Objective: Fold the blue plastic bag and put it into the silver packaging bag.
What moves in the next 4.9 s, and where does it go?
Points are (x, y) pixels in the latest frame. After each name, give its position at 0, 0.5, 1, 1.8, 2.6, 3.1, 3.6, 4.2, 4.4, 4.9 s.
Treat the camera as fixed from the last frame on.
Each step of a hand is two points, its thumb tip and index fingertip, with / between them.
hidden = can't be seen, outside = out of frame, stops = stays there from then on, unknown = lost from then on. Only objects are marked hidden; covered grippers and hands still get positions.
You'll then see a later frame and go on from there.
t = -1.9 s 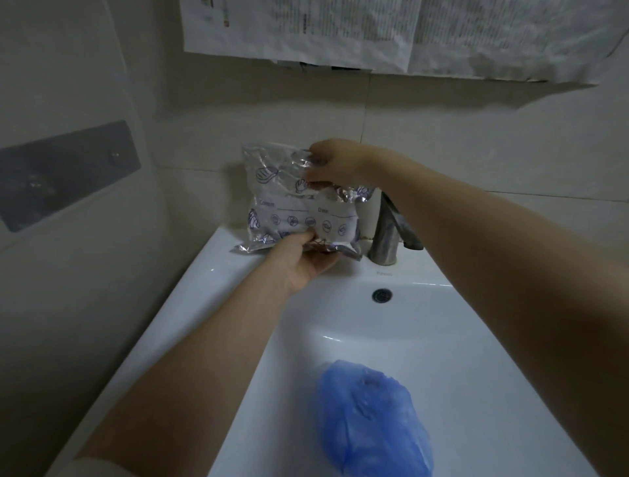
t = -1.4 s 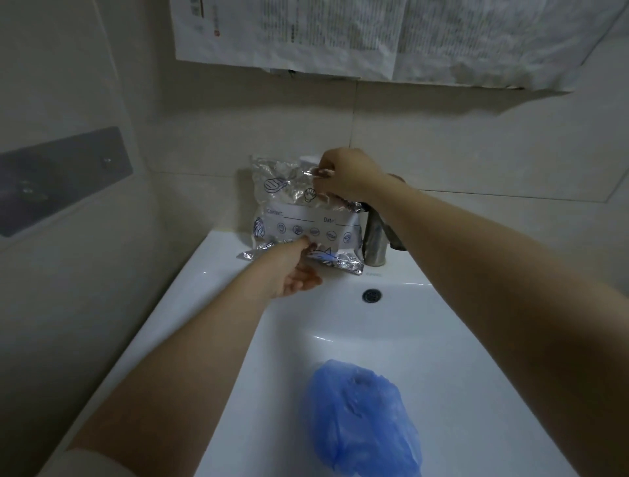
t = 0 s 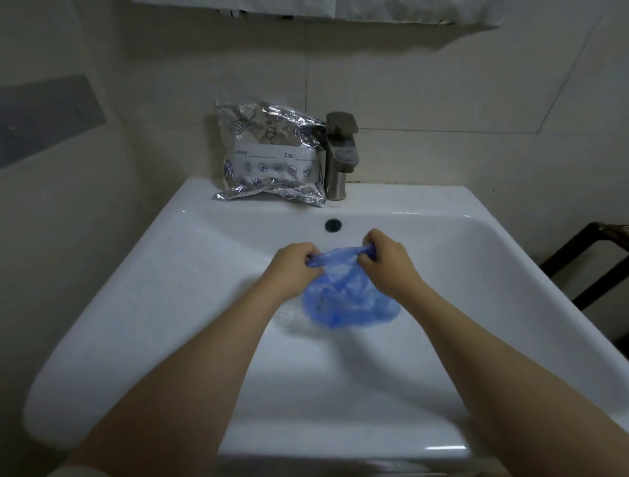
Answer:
blue plastic bag: (348, 291) (350, 272) (347, 271) (348, 273) (332, 263) (351, 243) (349, 234) (429, 205) (422, 181) (345, 180)
left hand: (321, 269)/(320, 264) (314, 231)/(326, 242) (331, 233)/(340, 221) (358, 272)/(315, 289) (286, 245)/(292, 240) (282, 207)/(290, 218) (297, 220)/(311, 188) (319, 235)/(318, 232) (322, 204)/(353, 229) (323, 218)/(333, 207)
right hand: (362, 250)/(365, 249) (375, 251)/(366, 260) (384, 238)/(392, 215) (347, 266)/(369, 267) (358, 243)/(371, 247) (430, 211)/(415, 208) (411, 217)/(399, 215) (474, 182)/(486, 161) (366, 226)/(358, 194) (364, 220)/(363, 228)

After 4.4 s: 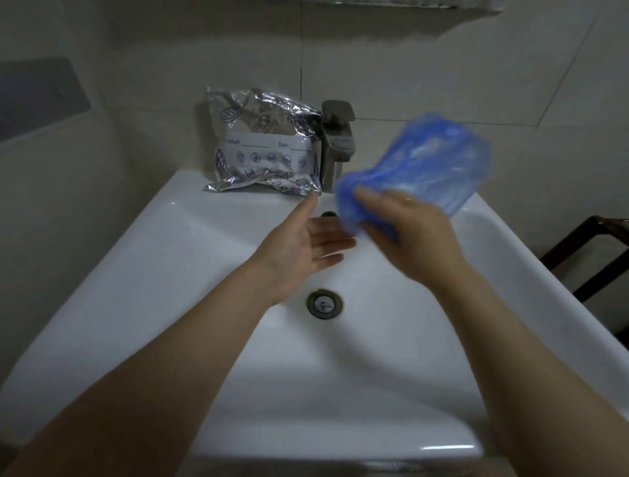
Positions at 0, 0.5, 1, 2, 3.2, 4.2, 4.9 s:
blue plastic bag: (423, 169) (342, 170) (348, 181) (344, 179) (361, 277) (355, 249) (348, 245)
left hand: (317, 195)/(350, 222) (319, 210)/(328, 199) (336, 235)/(340, 230) (324, 228)/(329, 227) (337, 219)/(310, 255) (325, 231)/(324, 222) (325, 235)/(327, 203)
right hand: (364, 218)/(355, 184) (361, 212)/(360, 221) (363, 221)/(361, 228) (373, 220)/(370, 221) (371, 235)/(389, 248) (396, 220)/(390, 219) (382, 226)/(377, 219)

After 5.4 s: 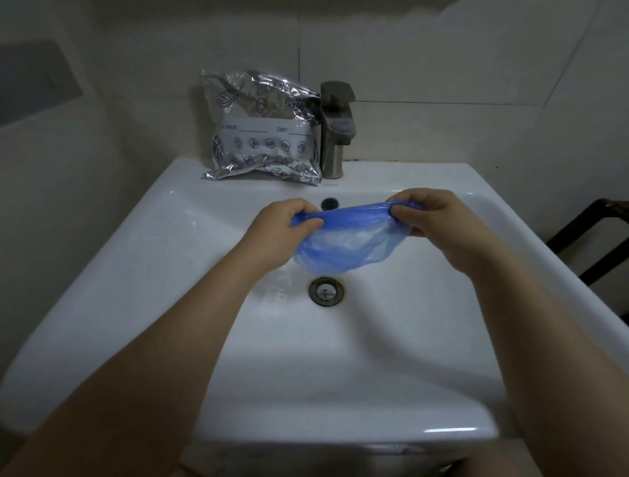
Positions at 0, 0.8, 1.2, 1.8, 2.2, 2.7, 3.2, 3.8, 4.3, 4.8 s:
blue plastic bag: (349, 236) (349, 227) (350, 232) (337, 237) (343, 230) (351, 223) (345, 231) (345, 223) (324, 214) (316, 222)
left hand: (318, 220)/(320, 219) (331, 220)/(331, 206) (324, 218)/(329, 214) (327, 214)/(321, 223) (327, 230)/(327, 218) (325, 217)/(337, 205) (340, 242)/(323, 235) (319, 224)/(327, 214) (288, 195)/(302, 194) (324, 210)/(306, 196)
right hand: (390, 209)/(382, 207) (384, 210)/(379, 210) (387, 216)/(380, 222) (356, 219)/(360, 231) (371, 220)/(367, 220) (386, 210)/(387, 204) (358, 235)/(365, 228) (367, 228)/(370, 233) (341, 235)/(341, 229) (335, 252)/(324, 250)

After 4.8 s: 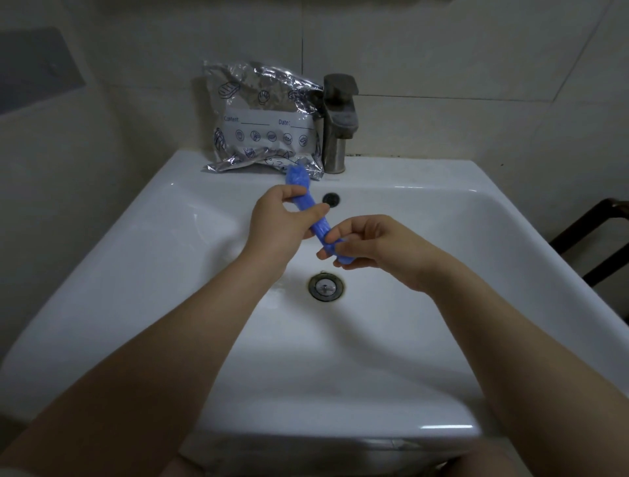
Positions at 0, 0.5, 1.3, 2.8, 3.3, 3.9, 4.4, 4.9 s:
blue plastic bag: (316, 216) (322, 203) (337, 214) (347, 219) (350, 205) (356, 238) (334, 237) (341, 214)
left hand: (325, 205)/(307, 190) (333, 207)/(319, 185) (329, 215)/(331, 198) (350, 212)/(356, 221) (345, 211)/(348, 216) (356, 234)/(357, 228) (329, 233)/(339, 226) (343, 222)/(338, 215)
right hand: (334, 247)/(323, 244) (341, 228)/(342, 244) (341, 227)/(333, 210) (342, 215)/(345, 228) (348, 211)/(354, 225) (349, 227)/(347, 219) (326, 251)/(326, 230) (345, 206)/(343, 196)

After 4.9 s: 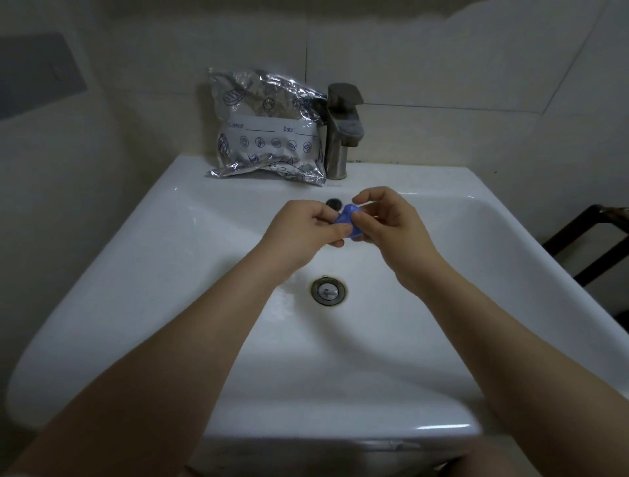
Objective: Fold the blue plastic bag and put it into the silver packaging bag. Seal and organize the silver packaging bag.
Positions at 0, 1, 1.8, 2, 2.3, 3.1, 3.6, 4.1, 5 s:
silver packaging bag: (268, 126) (279, 135) (338, 250) (348, 294) (355, 298) (342, 300) (348, 274) (355, 270) (357, 275)
blue plastic bag: (349, 220) (331, 85) (326, 181) (334, 229) hidden hidden hidden hidden hidden
left hand: (350, 228)/(346, 221) (276, 85)/(276, 75) (330, 210)/(327, 213) (343, 248)/(343, 246) (362, 276)/(356, 278) (331, 267)/(306, 291) (315, 214)/(285, 184) (344, 283)/(321, 262) (355, 229)/(351, 212)
right hand: (352, 212)/(351, 203) (338, 79)/(330, 73) (327, 164)/(330, 156) (333, 218)/(329, 209) (355, 252)/(332, 228) (374, 263)/(371, 267) (399, 236)/(401, 245) (420, 231)/(414, 212) (371, 210)/(372, 224)

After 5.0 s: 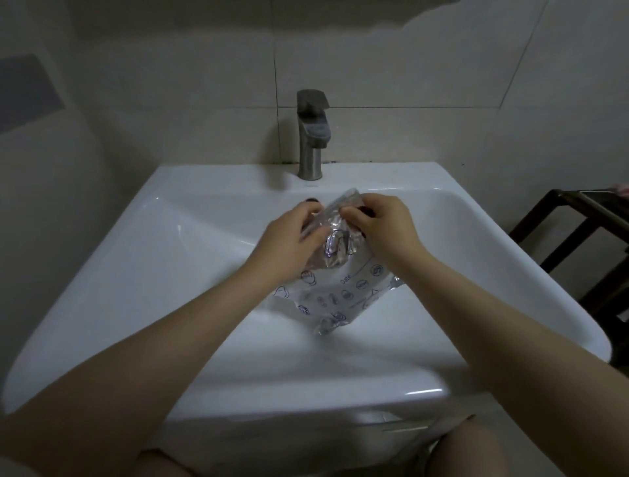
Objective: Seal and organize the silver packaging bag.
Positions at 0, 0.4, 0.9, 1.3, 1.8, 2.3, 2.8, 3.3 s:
silver packaging bag: (334, 268) (314, 265) (321, 269) (324, 270) (370, 248) (357, 224) (296, 169) (231, 127)
left hand: (328, 224)/(323, 209) (289, 219)/(299, 228) (311, 217)/(318, 222) (335, 188)/(335, 190) (290, 226)/(289, 228) (307, 215)/(292, 206) (255, 200)/(251, 202) (196, 151)/(198, 166)
right hand: (341, 205)/(344, 219) (343, 226)/(340, 230) (337, 195)/(332, 204) (338, 195)/(336, 200) (420, 180)/(415, 184) (415, 189)/(412, 186) (384, 134)/(383, 134) (274, 77)/(287, 83)

